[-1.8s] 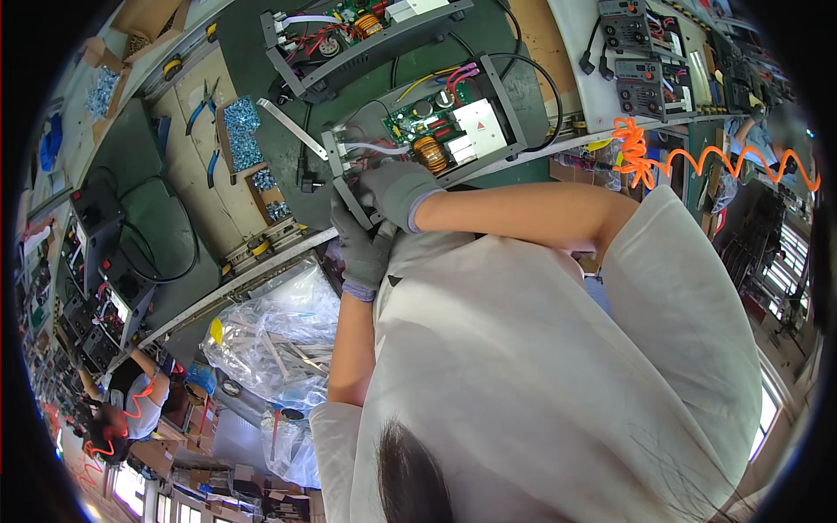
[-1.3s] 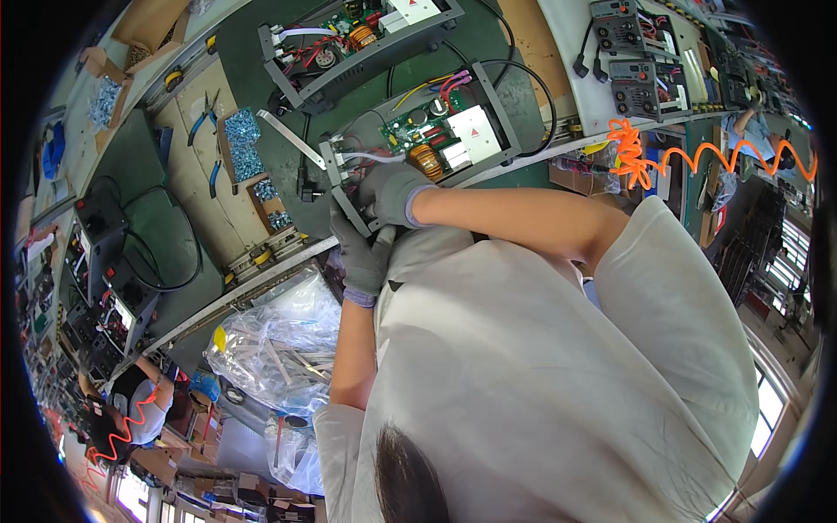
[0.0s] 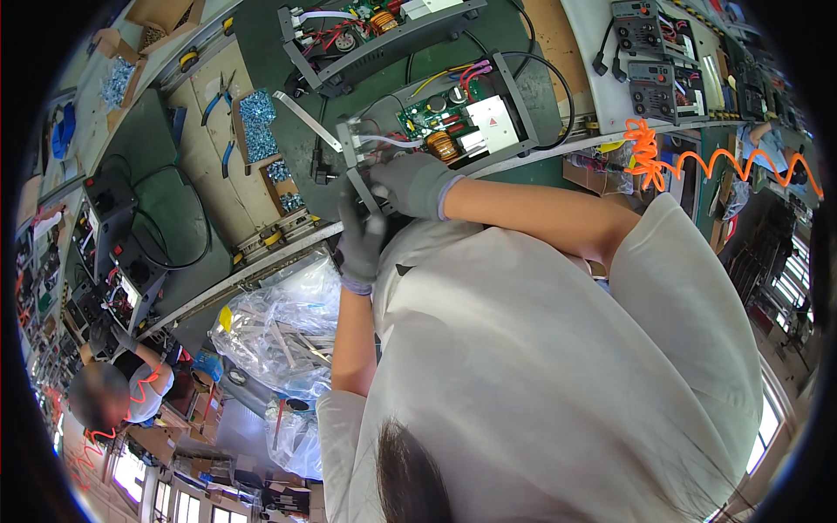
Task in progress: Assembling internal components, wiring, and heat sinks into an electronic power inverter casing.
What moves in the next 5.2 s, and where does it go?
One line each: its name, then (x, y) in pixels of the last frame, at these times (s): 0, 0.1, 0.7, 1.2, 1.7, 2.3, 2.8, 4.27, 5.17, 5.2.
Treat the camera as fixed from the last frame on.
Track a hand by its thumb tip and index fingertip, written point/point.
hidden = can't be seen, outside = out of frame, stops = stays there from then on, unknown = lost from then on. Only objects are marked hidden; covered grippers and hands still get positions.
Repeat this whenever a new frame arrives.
flat silver metal bracket: (309, 120) (309, 120) (284, 151) (269, 171) (229, 204) (283, 179) (293, 182) (329, 37) (383, 33) (382, 33)
left hand: (373, 209)/(350, 180) (339, 198)/(332, 177) (288, 128)/(275, 135) (290, 178)/(285, 178) (262, 186)/(263, 176) (336, 175)/(334, 166) (345, 179)/(332, 162) (372, 152)/(369, 137) (345, 92)/(295, 90) (345, 93)/(295, 90)
right hand: (388, 195)/(386, 187) (386, 193)/(383, 184) (384, 186)/(381, 178) (384, 184)/(384, 176) (373, 182)/(364, 164) (353, 190)/(328, 171) (369, 176)/(343, 160) (330, 33)/(322, 37) (328, 73)/(330, 69) (329, 73)/(330, 70)

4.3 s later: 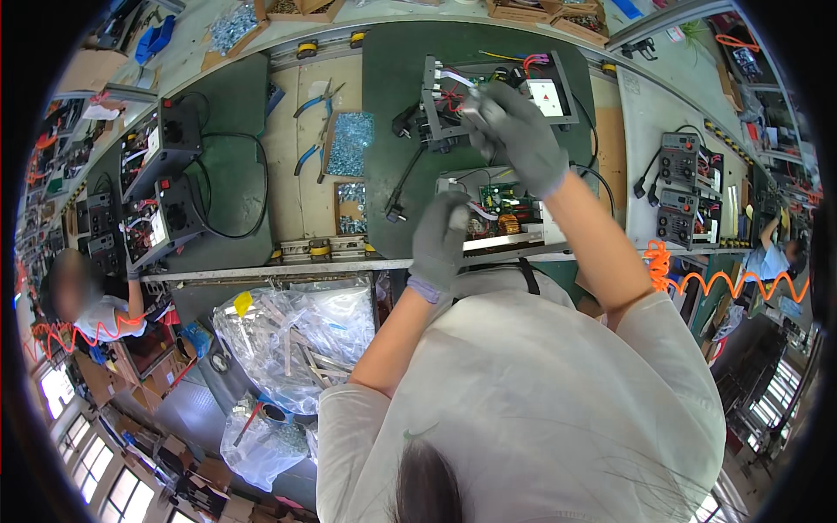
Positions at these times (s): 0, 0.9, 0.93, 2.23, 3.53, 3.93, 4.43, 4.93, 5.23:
flat silver metal bracket: (481, 110) (484, 121) (483, 120) (483, 122) (499, 118) stops
left hand: (464, 212)/(461, 198) (448, 152)/(406, 130) (448, 153)/(406, 130) unknown
right hand: (481, 106)/(468, 104) (437, 129)/(436, 125) (437, 129)/(435, 125) (437, 137)/(431, 128) (447, 130)/(440, 120) stops

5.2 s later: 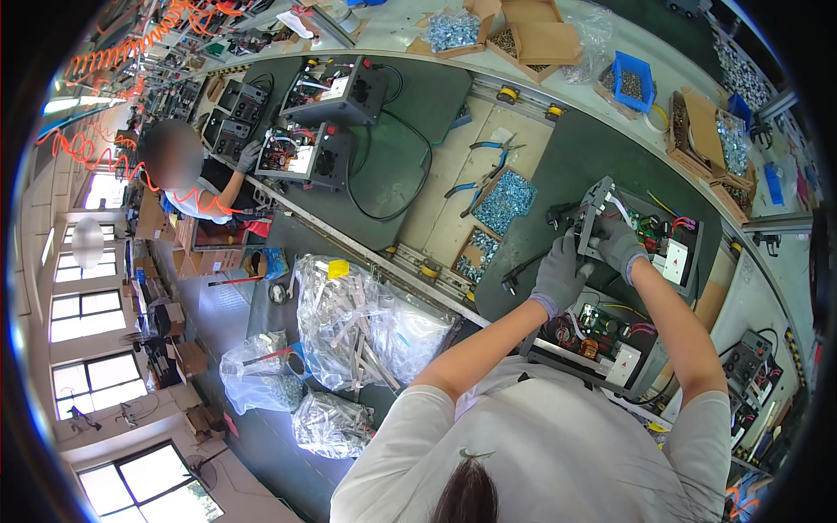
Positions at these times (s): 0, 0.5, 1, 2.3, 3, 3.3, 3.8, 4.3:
handful of small silver screws: hidden hidden hidden (493, 202) (480, 209) (505, 254) (539, 293) (576, 329)
left hand: (586, 268)/(567, 228) (583, 269)/(566, 230) (570, 264)/(559, 229) (494, 202)/(494, 196) (469, 192)/(477, 197) (503, 235)/(513, 235) (542, 276)/(554, 275) (574, 309)/(583, 310)
right hand: (591, 238)/(590, 229) (592, 240)/(590, 230) (591, 239)/(589, 234) (590, 238)/(590, 232) (615, 410)/(620, 403) (602, 431)/(611, 450) (630, 415)/(636, 424) (683, 488)/(694, 473)

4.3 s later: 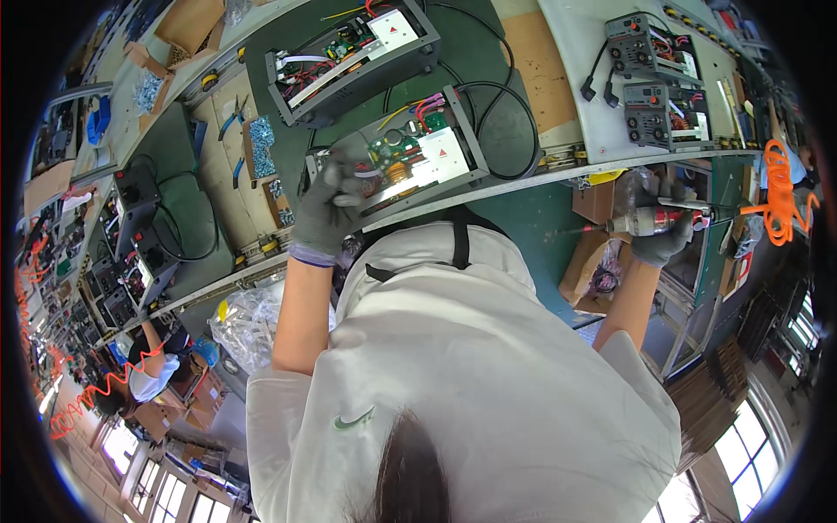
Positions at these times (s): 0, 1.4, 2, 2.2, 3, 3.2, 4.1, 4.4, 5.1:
red pneumatic screwdriver with orange coiled hose: (650, 221) (530, 152) (516, 163) (506, 174) (478, 192) (472, 209) (459, 197) (457, 193) (493, 176)
left hand: (322, 167)/(337, 158) (406, 185)/(396, 186) (407, 181)/(396, 185) (406, 178)/(395, 183) (410, 181)/(399, 185) (412, 180)/(399, 183) (373, 169)/(392, 165) (368, 169)/(394, 177) (374, 180)/(398, 183)
right hand: (679, 212)/(676, 186) (505, 142)/(499, 115) (469, 163)/(463, 134) (455, 175)/(452, 150) (419, 203)/(423, 177) (416, 212)/(418, 191) (404, 198)/(402, 169) (430, 201)/(427, 146) (493, 168)/(477, 114)

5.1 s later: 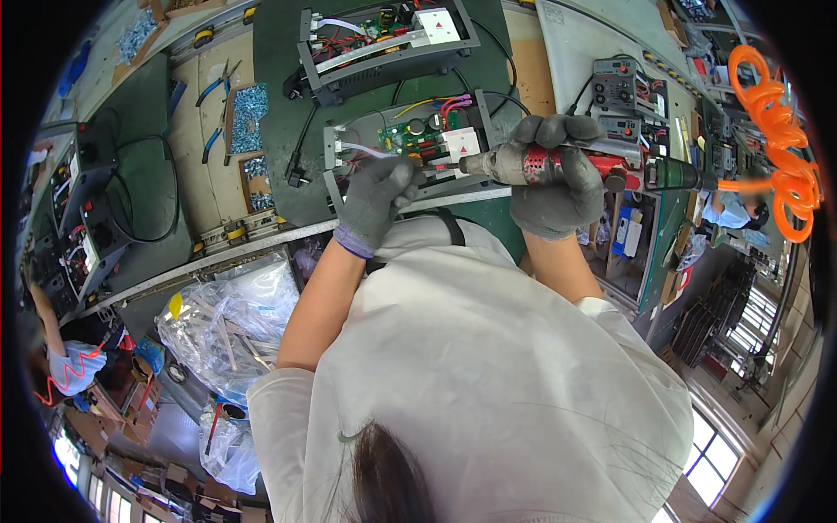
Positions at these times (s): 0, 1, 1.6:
red pneumatic screwdriver with orange coiled hose: (578, 170) (563, 196) (544, 203)
right hand: (576, 164)/(578, 120) (498, 183)/(512, 170) (475, 188)/(485, 175)

